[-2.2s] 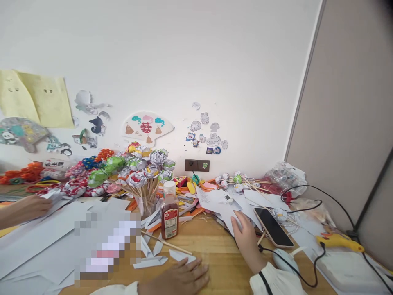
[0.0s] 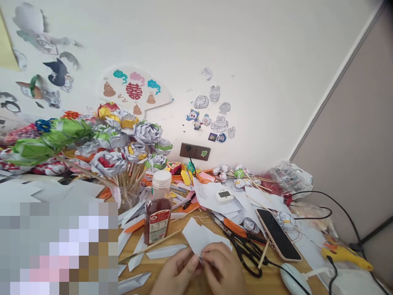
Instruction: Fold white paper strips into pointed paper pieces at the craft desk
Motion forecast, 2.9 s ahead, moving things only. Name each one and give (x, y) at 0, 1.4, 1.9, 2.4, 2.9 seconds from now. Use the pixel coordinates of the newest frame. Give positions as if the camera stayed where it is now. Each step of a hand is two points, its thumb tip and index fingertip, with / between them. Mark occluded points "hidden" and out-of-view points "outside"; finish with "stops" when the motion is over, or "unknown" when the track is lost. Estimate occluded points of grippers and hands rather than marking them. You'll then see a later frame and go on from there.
stack of white paper strips: (201, 237) (217, 250) stops
white paper strip: hidden (218, 231) (202, 255) (207, 271) (206, 273)
left hand: (201, 256)/(205, 257) (207, 242)/(208, 224) (207, 251)/(208, 240) (218, 270)/(208, 276) (218, 275)/(205, 279)
right hand: (209, 257)/(202, 262) (227, 252)/(223, 255) (215, 252)/(214, 242) (211, 253)/(211, 263) (211, 250)/(212, 266)

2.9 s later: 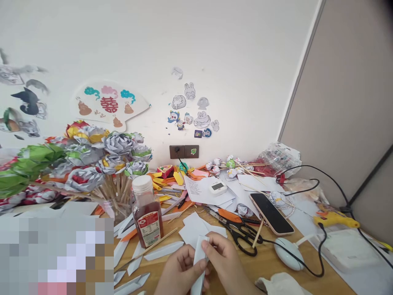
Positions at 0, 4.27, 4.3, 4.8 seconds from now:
white paper strip: (200, 262) (201, 253) (202, 253) (206, 254)
right hand: (202, 241)/(206, 255) (200, 241)/(205, 251) (198, 243)/(204, 252) (202, 239)/(205, 247)

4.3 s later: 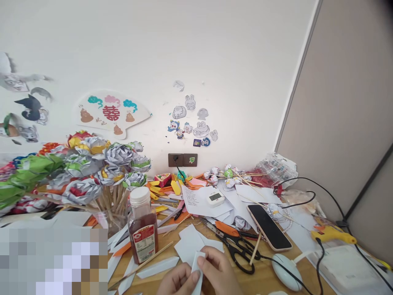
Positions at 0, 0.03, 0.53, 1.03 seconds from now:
white paper strip: (198, 271) (198, 272) (202, 272) (202, 279)
right hand: (196, 258)/(202, 269) (195, 260)/(200, 270) (199, 256)/(201, 265) (203, 249)/(200, 258)

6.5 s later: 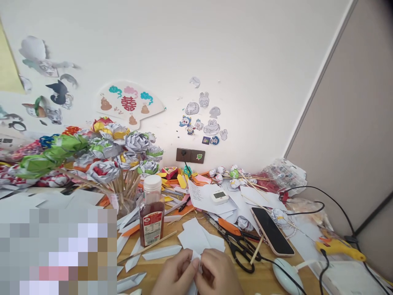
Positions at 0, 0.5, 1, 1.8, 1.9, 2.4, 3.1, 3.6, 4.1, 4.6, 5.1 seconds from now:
white paper strip: (195, 270) (192, 272) (197, 271) (196, 279) (197, 280) (195, 281) (195, 283) (194, 282) (193, 283) (192, 281) (193, 277)
left hand: (200, 260)/(193, 274) (197, 256)/(199, 259) (186, 257)/(191, 249) (196, 250)/(195, 264) (197, 251)/(194, 267) (195, 251)/(195, 263) (196, 251)/(198, 258) (196, 251)/(199, 261) (197, 252)/(199, 264) (197, 254)/(196, 265) (196, 253)/(197, 260)
right hand: (198, 266)/(204, 282) (189, 275)/(195, 275) (202, 256)/(196, 248) (203, 260)/(193, 255) (203, 257)/(198, 260) (201, 257)/(204, 269) (199, 253)/(203, 268) (197, 259)/(201, 270) (199, 263)/(202, 271) (252, 219)/(258, 211) (205, 247)/(208, 261)

